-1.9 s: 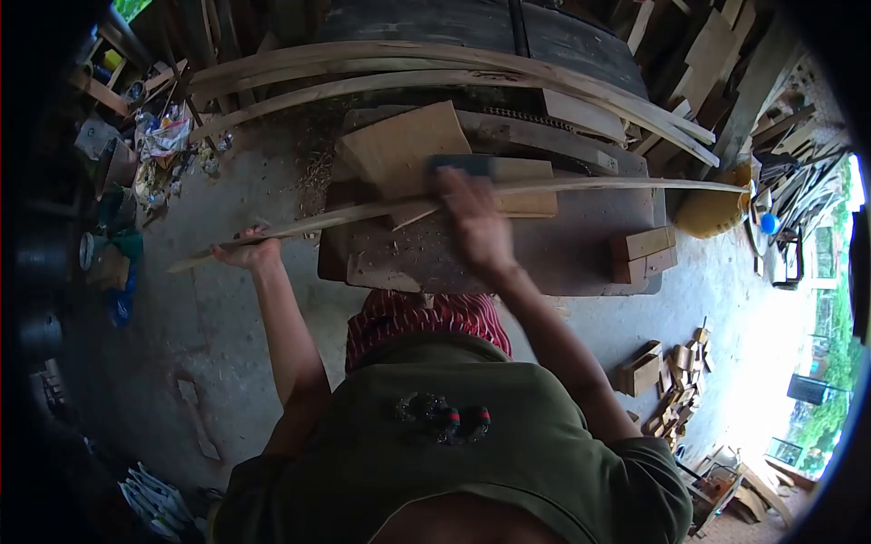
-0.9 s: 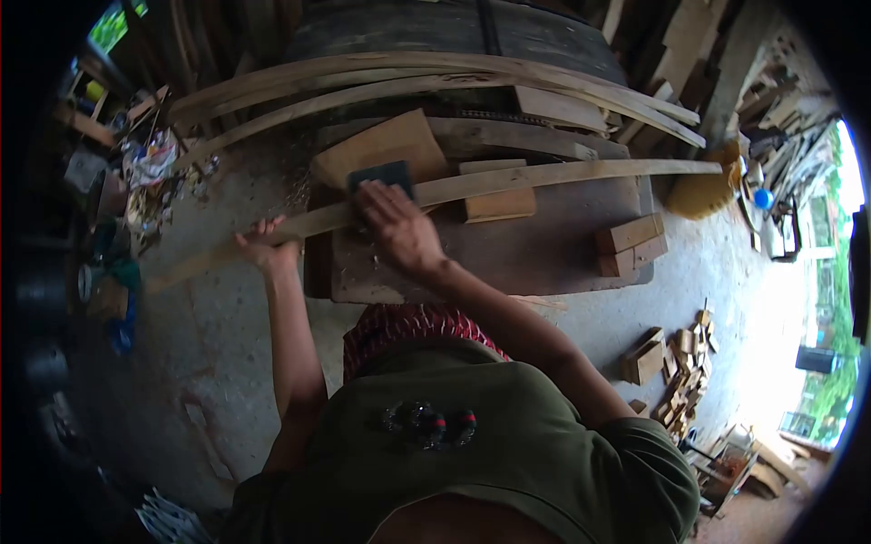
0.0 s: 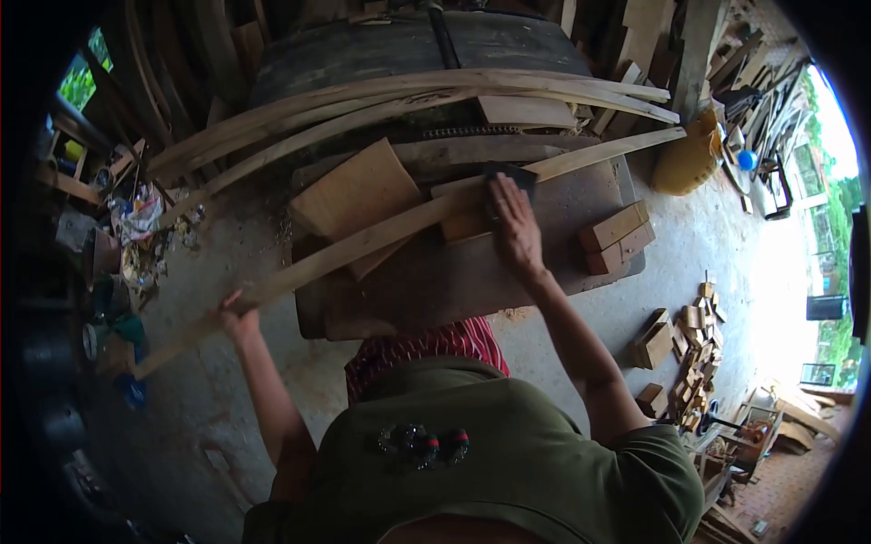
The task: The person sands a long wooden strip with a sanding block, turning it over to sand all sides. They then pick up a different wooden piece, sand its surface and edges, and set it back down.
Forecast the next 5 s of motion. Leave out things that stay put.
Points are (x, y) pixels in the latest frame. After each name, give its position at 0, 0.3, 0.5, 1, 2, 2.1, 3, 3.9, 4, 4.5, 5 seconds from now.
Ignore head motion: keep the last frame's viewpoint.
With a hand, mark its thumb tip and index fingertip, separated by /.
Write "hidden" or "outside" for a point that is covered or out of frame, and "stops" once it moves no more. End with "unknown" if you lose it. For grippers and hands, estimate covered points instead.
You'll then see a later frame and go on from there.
dark sanding pad: (509, 182) (502, 183) (485, 186) (449, 205) (506, 170) (472, 182) (514, 165) (495, 178) (510, 164) (528, 160) (568, 122)
long curved wooden strip: (408, 223) (408, 224) (414, 220) (404, 220) (418, 208) (411, 211) (421, 207) (433, 204) (432, 202) (417, 212) (431, 163)
left hand: (205, 311)/(221, 307) (224, 307)/(245, 293) (236, 301)/(251, 295) (243, 280)/(262, 283) (232, 280)/(242, 299) (231, 283)/(238, 299) (256, 260)/(275, 274) (256, 281)/(276, 286) (252, 287)/(271, 291) (242, 290)/(261, 290) (332, 177)/(358, 165)
right hand: (502, 219)/(494, 181) (488, 217)/(485, 181) (481, 223)/(470, 189) (441, 239)/(427, 209) (496, 203)/(493, 170) (466, 213)/(456, 183) (504, 195)/(495, 160) (499, 205)/(485, 174) (516, 200)/(500, 170) (537, 192)/(519, 162) (553, 155)/(550, 118)

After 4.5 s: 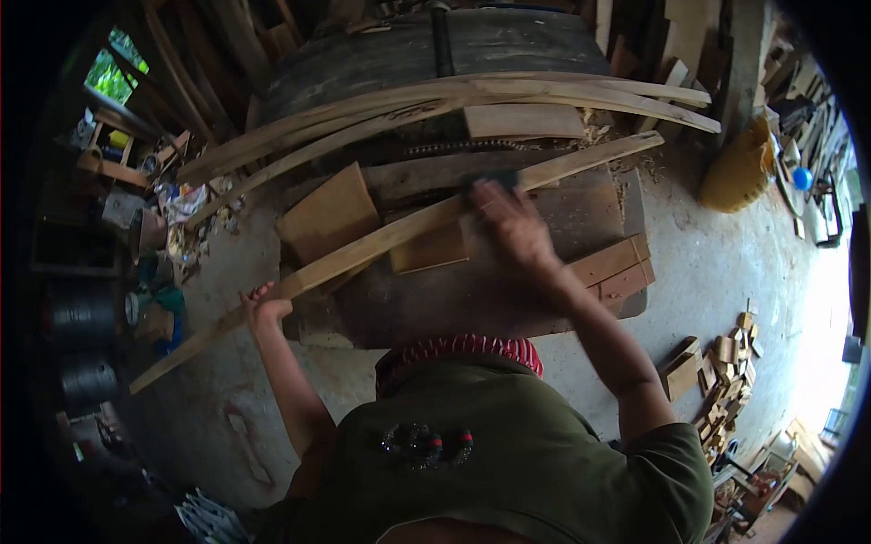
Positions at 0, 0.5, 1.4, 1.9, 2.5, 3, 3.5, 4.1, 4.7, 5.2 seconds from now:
dark sanding pad: (490, 186) (528, 143) (550, 163) (527, 167) (343, 229) (533, 221) (540, 178) (404, 109) (483, 67) (488, 97)
long curved wooden strip: (401, 228) (378, 195) (362, 217) (373, 225) (328, 247) (371, 241) (395, 233) (429, 128) (421, 116) (356, 153)
left hand: (240, 294)/(251, 296) (284, 216)/(305, 204) (261, 234)/(279, 238) (280, 236)/(298, 231) (239, 292)/(258, 267) (243, 298)/(266, 272) (231, 298)/(253, 274) (259, 201)/(265, 201) (394, 149)/(386, 106) (404, 152)/(393, 115)
right hand: (499, 222)/(477, 189) (509, 182)/(502, 139) (520, 180)/(521, 149) (512, 195)/(506, 158) (356, 264)/(321, 239) (564, 219)/(545, 211) (571, 174)/(547, 161) (423, 86)/(407, 98) (502, 56)/(487, 53) (506, 88)/(493, 90)

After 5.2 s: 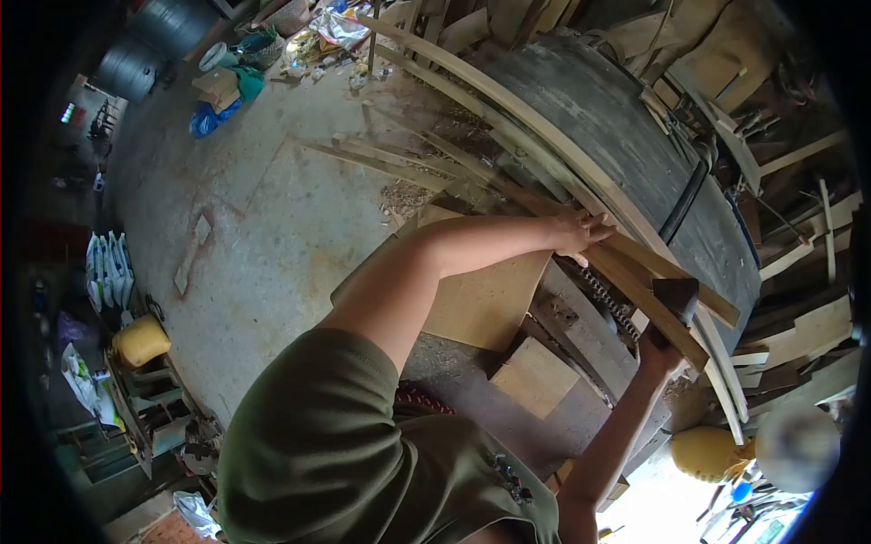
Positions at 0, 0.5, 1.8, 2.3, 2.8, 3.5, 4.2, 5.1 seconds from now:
dark sanding pad: (672, 307) (676, 379) (653, 405) (635, 438) (572, 437) stops
long curved wooden strip: (551, 214) (569, 231) (666, 255) (658, 230) (576, 203) stops
thin tapered wooden strip: hidden hidden hidden hidden hidden (455, 310) (455, 310) (444, 264)
curved wooden slat: (578, 224) (603, 238) (681, 295) (667, 277) (608, 252) stops
left hand: (584, 267)/(611, 227) (600, 271)/(617, 233) (698, 337)/(727, 315) (671, 329)/(714, 284) (462, 414)/(500, 418) (441, 404)/(459, 391) (385, 413)/(393, 416) (279, 411)/(274, 398)
right hand: (690, 327)/(682, 311) (696, 394)/(690, 380) (670, 428)/(666, 404) (650, 446)/(644, 428) (541, 427)/(571, 424) (473, 477)/(496, 479) (404, 424)/(412, 416) (445, 308)/(453, 307)

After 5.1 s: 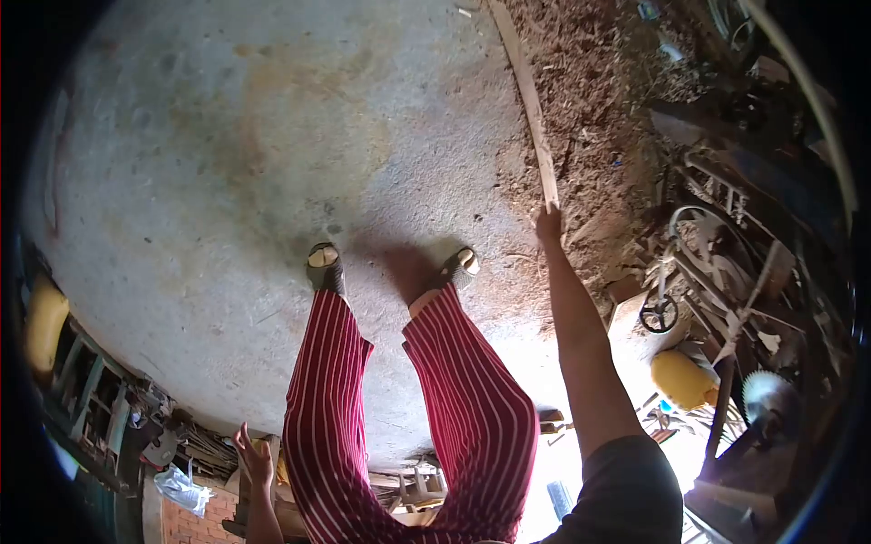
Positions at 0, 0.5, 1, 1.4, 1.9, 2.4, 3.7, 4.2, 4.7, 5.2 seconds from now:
dark sanding pad: (744, 487) (744, 487) (744, 487) (744, 487) (744, 487) (751, 481) (782, 448) (794, 453) (794, 455) hidden
thin tapered wooden strip: (533, 116) (549, 142) (405, 232) outside outside (795, 453) hidden hidden hidden hidden
left hand: (262, 442)/(240, 422) (251, 408)/(231, 388) (301, 502)/(240, 377) unknown
right hand: (539, 202)/(547, 199) (569, 219)/(570, 204) (576, 384)/(569, 369) unknown

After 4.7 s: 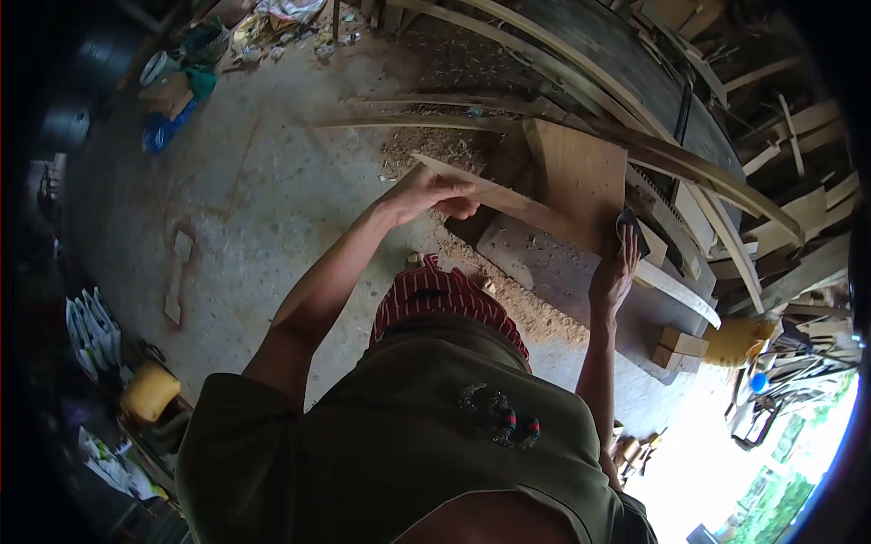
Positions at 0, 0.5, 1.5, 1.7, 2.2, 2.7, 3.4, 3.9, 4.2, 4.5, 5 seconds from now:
dark sanding pad: (630, 233) (616, 209) (515, 162) (644, 235) (630, 219) (646, 208) (648, 233) (648, 223) (640, 229) (572, 188) (552, 173)
thin tapered wooden strip: (572, 231) (566, 225) (593, 232) (589, 223) (595, 221) (605, 212) (606, 219) (608, 220) (605, 220) (606, 227) (609, 231)
left hand: (468, 183)/(473, 182) (480, 191)/(485, 186) (482, 187)/(482, 181) (476, 174)/(482, 173) (493, 185)/(493, 185) (490, 171)/(497, 167) (500, 178)/(509, 173) (497, 179)/(500, 177) (501, 189)/(506, 169) (479, 153)/(499, 163) (500, 190)/(498, 187)
right hand: (612, 246)/(622, 223) (598, 224)/(607, 202) (500, 192)/(492, 167) (630, 241)/(631, 229) (604, 240)/(609, 212) (620, 226)/(626, 200) (617, 239)/(622, 217) (620, 237)/(627, 216) (608, 232)/(624, 211) (540, 220)/(539, 189) (507, 203)/(512, 175)

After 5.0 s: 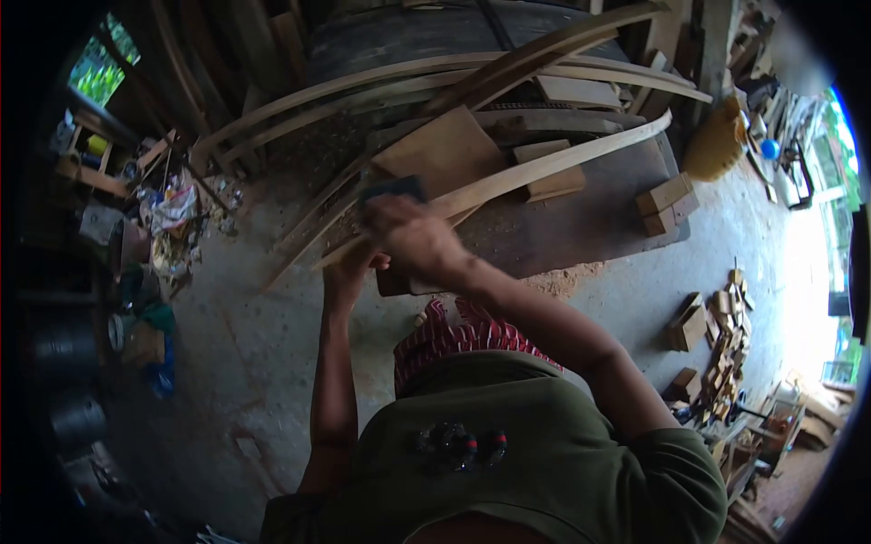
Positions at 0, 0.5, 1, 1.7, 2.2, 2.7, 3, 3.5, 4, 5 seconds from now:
dark sanding pad: (392, 199) (456, 174) (480, 168) (444, 187) (482, 175) (496, 182) (494, 177) (494, 181) (495, 179) (409, 187)
thin tapered wooden strip: (490, 186) (496, 177) (504, 178) (514, 172) (522, 180) (479, 190) (461, 208) (466, 208) (464, 208) (470, 189)
left hand: (377, 244)/(379, 240) (376, 238)/(379, 233) (385, 242)/(388, 234) (375, 229)/(388, 221) (379, 230)/(394, 234) (382, 216)/(395, 212) (373, 216)/(391, 220) (380, 218)/(392, 220) (388, 219)/(393, 218) (375, 234)/(375, 221)
right hand: (391, 247)/(376, 224) (453, 216)/(434, 191) (474, 205)/(457, 184) (440, 230)/(427, 200) (479, 213)/(463, 180) (489, 205)/(481, 177) (489, 202)/(480, 176) (486, 207)/(476, 179) (489, 203)/(480, 176) (424, 233)/(401, 208)

